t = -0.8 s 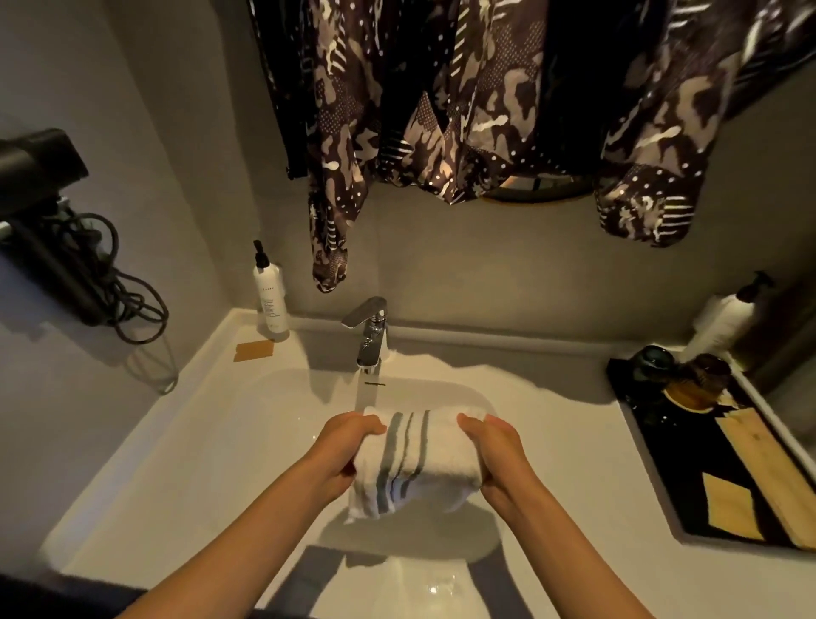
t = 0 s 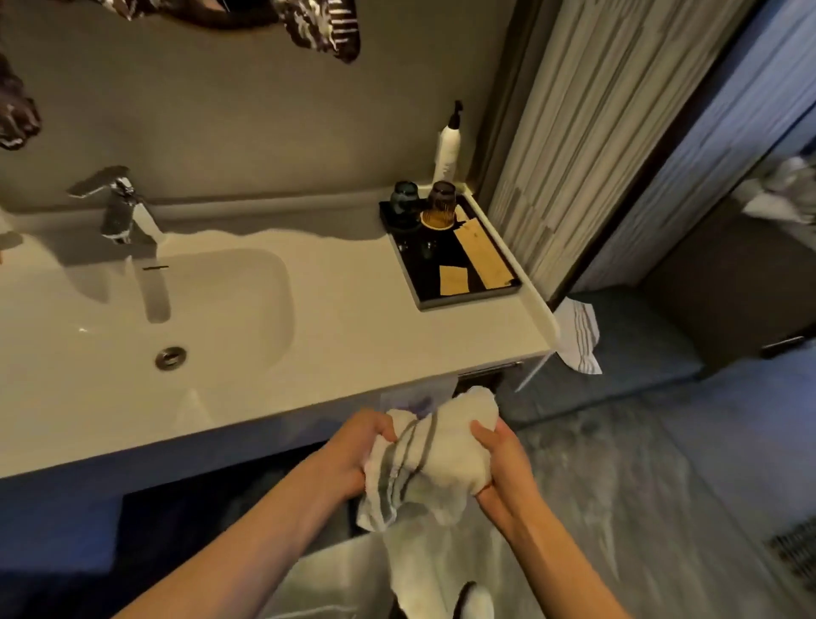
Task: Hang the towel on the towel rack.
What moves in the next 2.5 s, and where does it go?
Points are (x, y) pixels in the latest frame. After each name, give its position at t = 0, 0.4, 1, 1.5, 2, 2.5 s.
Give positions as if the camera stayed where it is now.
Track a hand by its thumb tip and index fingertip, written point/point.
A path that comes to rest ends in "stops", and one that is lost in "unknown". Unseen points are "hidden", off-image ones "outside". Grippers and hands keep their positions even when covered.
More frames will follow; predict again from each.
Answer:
white towel with gray stripes: (428, 457) (510, 462) (490, 396) (484, 387) stops
left hand: (399, 448)/(407, 426) (483, 469)/(482, 440) (461, 395)/(471, 397) (462, 382)/(454, 388) (458, 389)/(447, 387) (458, 392)/(459, 394)
right hand: (467, 427)/(462, 413) (532, 443)/(526, 434) (512, 377)/(502, 365) (508, 381)/(516, 379) (511, 381)/(515, 366) (501, 384)/(510, 376)

